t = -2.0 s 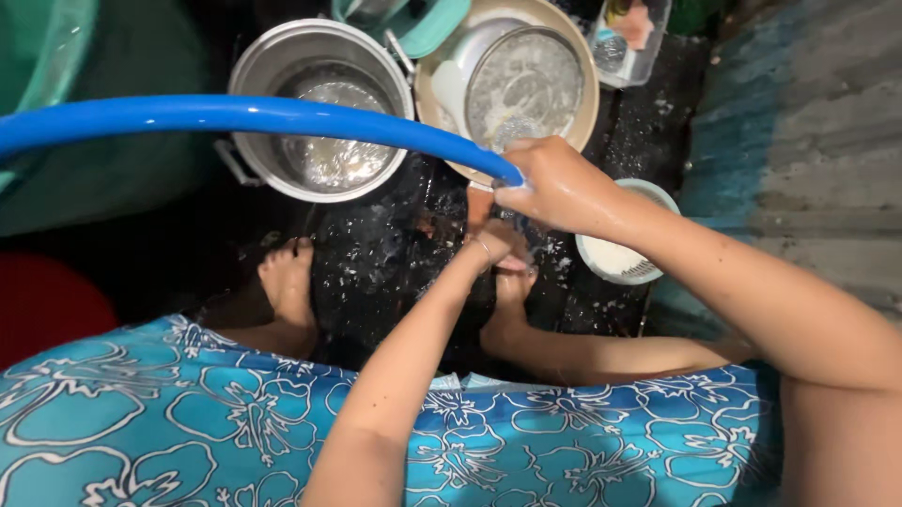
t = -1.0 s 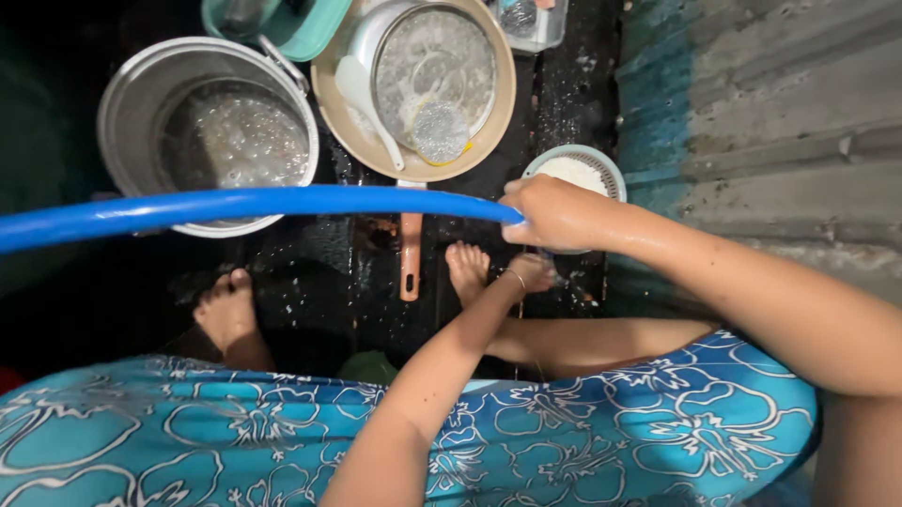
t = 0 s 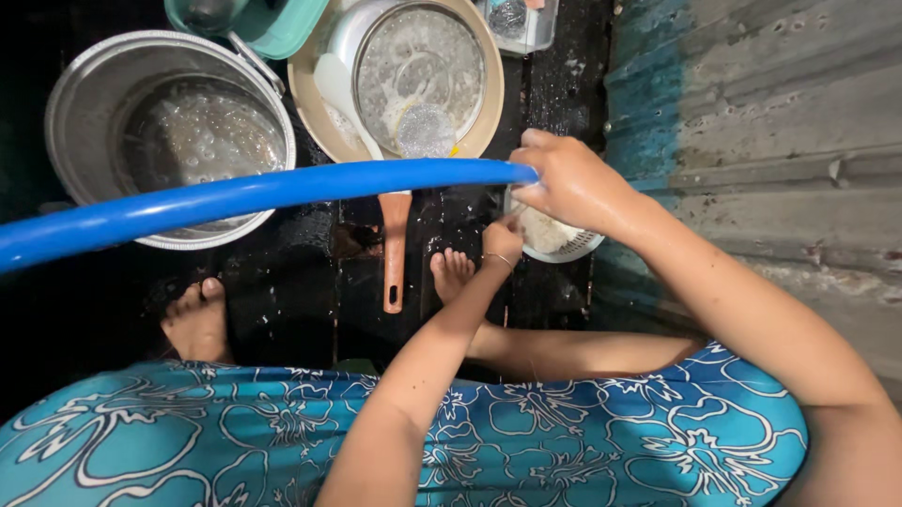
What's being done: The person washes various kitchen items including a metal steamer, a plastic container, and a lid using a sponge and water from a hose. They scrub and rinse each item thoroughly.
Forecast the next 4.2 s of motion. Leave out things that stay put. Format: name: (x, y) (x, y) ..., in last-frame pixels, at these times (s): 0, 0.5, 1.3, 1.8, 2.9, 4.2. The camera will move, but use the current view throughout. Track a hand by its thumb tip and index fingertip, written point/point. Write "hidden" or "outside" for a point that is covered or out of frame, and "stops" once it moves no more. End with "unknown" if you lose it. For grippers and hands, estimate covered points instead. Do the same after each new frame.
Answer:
blue water hose: (268, 192) (271, 195) (269, 188) (249, 163) (171, 39) outside
left hand: (519, 228)/(521, 217) (506, 227)/(502, 205) (514, 242)/(504, 201) (499, 223)/(496, 218) (466, 204)/(475, 207) (132, 291)/(154, 275)
right hand: (519, 196)/(516, 175) (552, 175)/(554, 154) (561, 183)/(561, 164) (552, 175)/(556, 163) (473, 183)/(480, 190) outside

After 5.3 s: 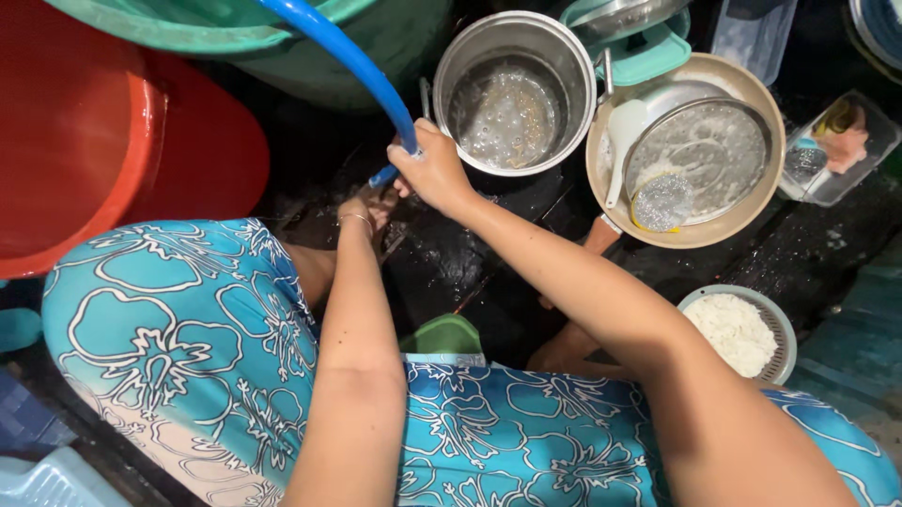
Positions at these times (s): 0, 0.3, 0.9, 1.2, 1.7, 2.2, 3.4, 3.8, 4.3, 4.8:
blue water hose: (345, 51) (305, 11) (382, 33) (395, 23) (377, 27) (361, 12) (368, 23) outside outside outside
metal steamer pot with handles: (514, 94) (514, 94) (514, 94) (514, 94) (514, 94) (514, 94) (514, 94) (506, 92) (513, 120) (527, 179)
left hand: (369, 184)/(381, 188) (448, 158)/(431, 122) (571, 107)/(571, 102) (586, 106)/(587, 99) (548, 106)/(544, 98) (536, 125)/(527, 119) (549, 96)/(556, 94) (555, 162)/(554, 153) (524, 89)/(514, 98) (484, 97)/(468, 121)
right hand: (393, 151)/(395, 154) (438, 104)/(438, 95) (567, 102)/(547, 94) (558, 112)/(550, 116) (589, 87)/(582, 105) (520, 45)/(523, 76) (545, 132)/(547, 110) (521, 119)/(526, 113) (529, 72)/(531, 71) (537, 42)/(542, 43)

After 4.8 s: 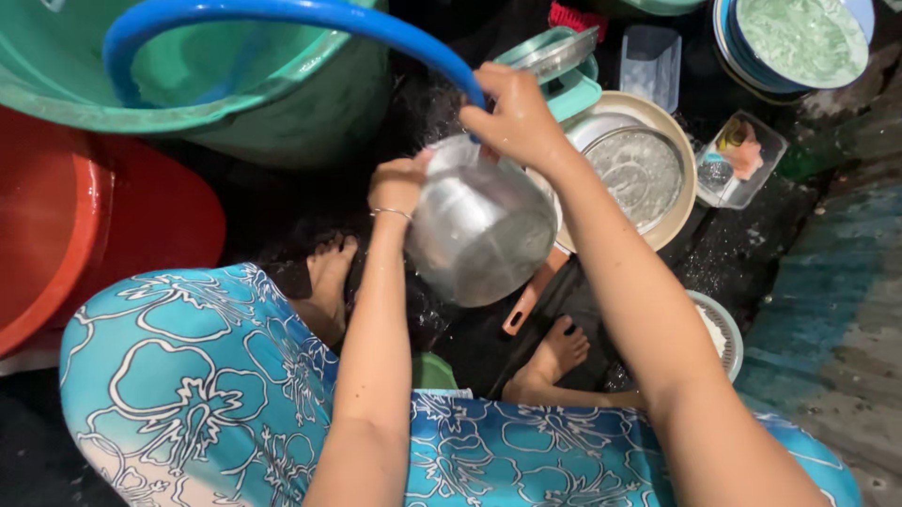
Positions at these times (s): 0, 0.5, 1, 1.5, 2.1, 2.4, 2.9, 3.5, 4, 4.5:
blue water hose: (303, 8) (344, 2) (320, 21) (301, 44) (291, 18) (325, 46) (327, 77) (305, 98) (310, 39) (292, 7)
metal steamer pot with handles: (476, 223) (455, 217) (440, 223) (451, 216) (436, 178) (443, 177) (446, 184) stops
left hand: (427, 153)/(415, 175) (378, 192)/(392, 216) (362, 215)/(383, 229) (385, 187)/(401, 205) (462, 201)/(466, 171) (460, 236)/(458, 238) (470, 273)/(457, 252) (422, 180)/(421, 166) (393, 180)/(401, 172) (476, 229)/(450, 211)
right hand: (466, 115)/(470, 115) (464, 109)/(468, 112) (490, 115)/(494, 117) (433, 155)/(434, 156) (440, 140)/(438, 135) (476, 153)/(481, 154) (494, 139)/(493, 130) (438, 106)/(445, 100) (403, 136)/(403, 140) (435, 178)/(441, 185)

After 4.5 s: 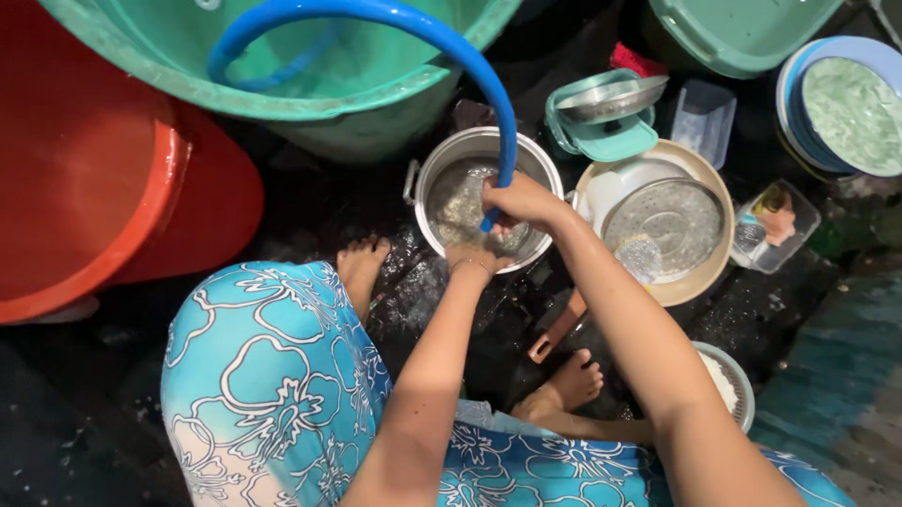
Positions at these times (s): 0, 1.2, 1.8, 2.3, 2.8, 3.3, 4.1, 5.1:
blue water hose: (381, 11) (405, 36) (403, 24) (473, 33) (396, 26) (358, 106) (379, 102) (386, 96)
metal steamer pot with handles: (486, 200) (491, 220) (509, 223) (492, 190) (490, 194) (488, 198) (484, 197) (428, 220)
left hand: (507, 251)/(482, 229) (419, 202)/(435, 212) (466, 168)/(463, 179) (522, 230)/(519, 227) (507, 219)/(509, 229) (499, 165)/(513, 139) (532, 179)/(527, 165) (549, 156)/(539, 140)
right hand: (485, 198)/(489, 205) (566, 124)/(565, 113) (580, 121)/(574, 113) (539, 143)/(538, 148) (514, 165)/(511, 163) (494, 188)/(492, 191) (513, 190)/(503, 199) (493, 207)/(479, 205)

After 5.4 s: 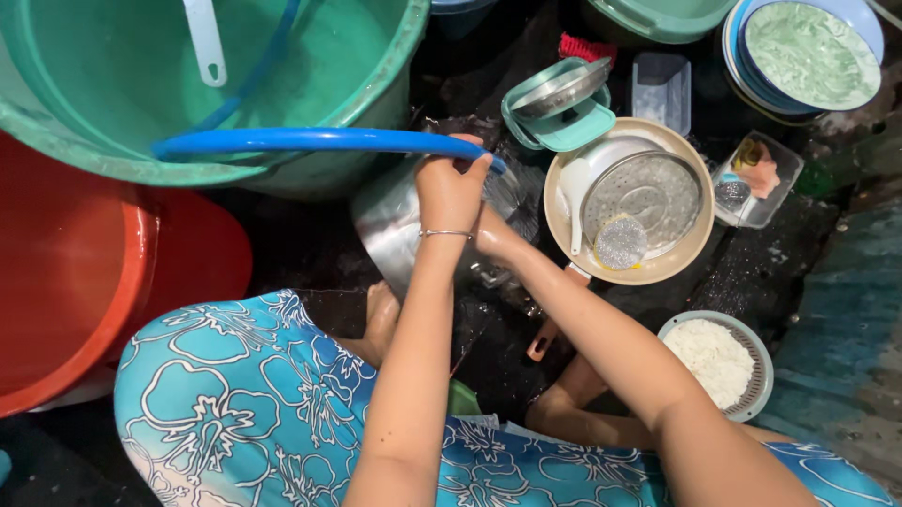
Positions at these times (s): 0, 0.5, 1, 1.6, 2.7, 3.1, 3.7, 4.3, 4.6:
blue water hose: (327, 138) (312, 128) (325, 139) (316, 146) (329, 122) (343, 117) (392, 98) (433, 72) (425, 74)
metal steamer pot with handles: (437, 223) (478, 196) (476, 199) (476, 203) (468, 198) (471, 204) (494, 223) (406, 249) (327, 285)
left hand: (488, 158)/(476, 145) (460, 196)/(455, 190) (482, 207)/(468, 198) (458, 206)/(458, 191) (490, 230)/(492, 231) (492, 253)/(489, 251) (434, 128)/(418, 160) (348, 165)/(352, 177) (367, 296)/(349, 266)
right hand: (446, 218)/(443, 213) (464, 266)/(452, 249) (462, 233)/(466, 231) (469, 206)/(461, 184) (471, 195)/(470, 193) (482, 181)/(473, 177) (551, 115)/(552, 101) (634, 116)/(631, 88) (630, 113)/(634, 97)

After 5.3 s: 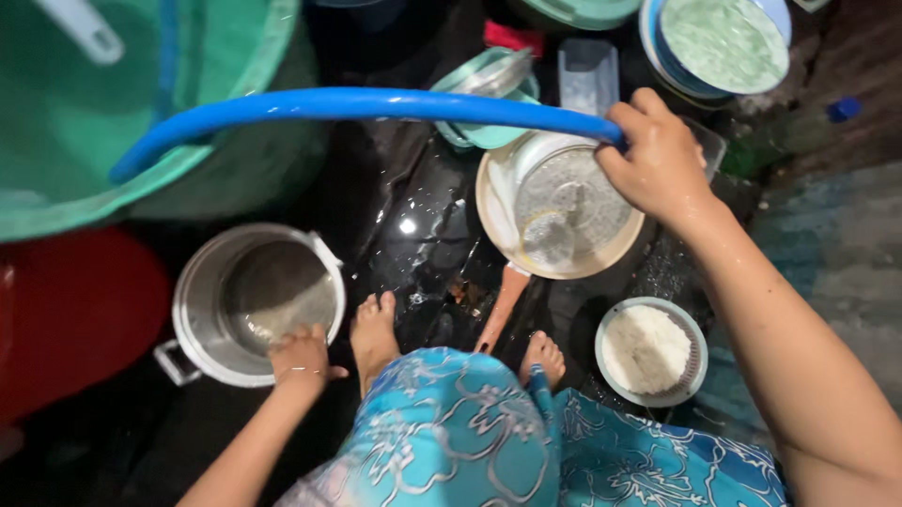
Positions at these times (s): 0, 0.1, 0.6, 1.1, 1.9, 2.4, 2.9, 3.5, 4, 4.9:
blue water hose: (364, 101) (371, 106) (468, 136) (521, 137) (454, 49) (276, 132) (247, 155) (265, 193) (277, 156) (300, 169)
metal steamer pot with handles: (259, 304) (279, 290) stops
silver and yellow sponge: (548, 239) (548, 239) (617, 194) (685, 150) (677, 170) stops
perforated metal steamer plate: (574, 206) (574, 206) (574, 206) (574, 206) (555, 211) (426, 221) (438, 231) (442, 236) (452, 238) (418, 230)
left hand: (342, 368)/(313, 334) (376, 303)/(367, 308) (599, 251)/(611, 234) (681, 145)/(662, 122) (542, 178)/(543, 181) (420, 180)/(419, 172) (419, 178)/(418, 169) (443, 188)/(443, 178) (459, 177)/(466, 167) (415, 186)/(424, 160)
right hand: (604, 147)/(613, 135) (612, 152)/(618, 138) (631, 172)/(630, 154) (632, 162)/(643, 139) (608, 101)/(603, 96) (434, 122)/(432, 105) (413, 154)/(411, 140) (428, 157)/(421, 144) (450, 141)/(448, 142) (488, 128)/(488, 117)

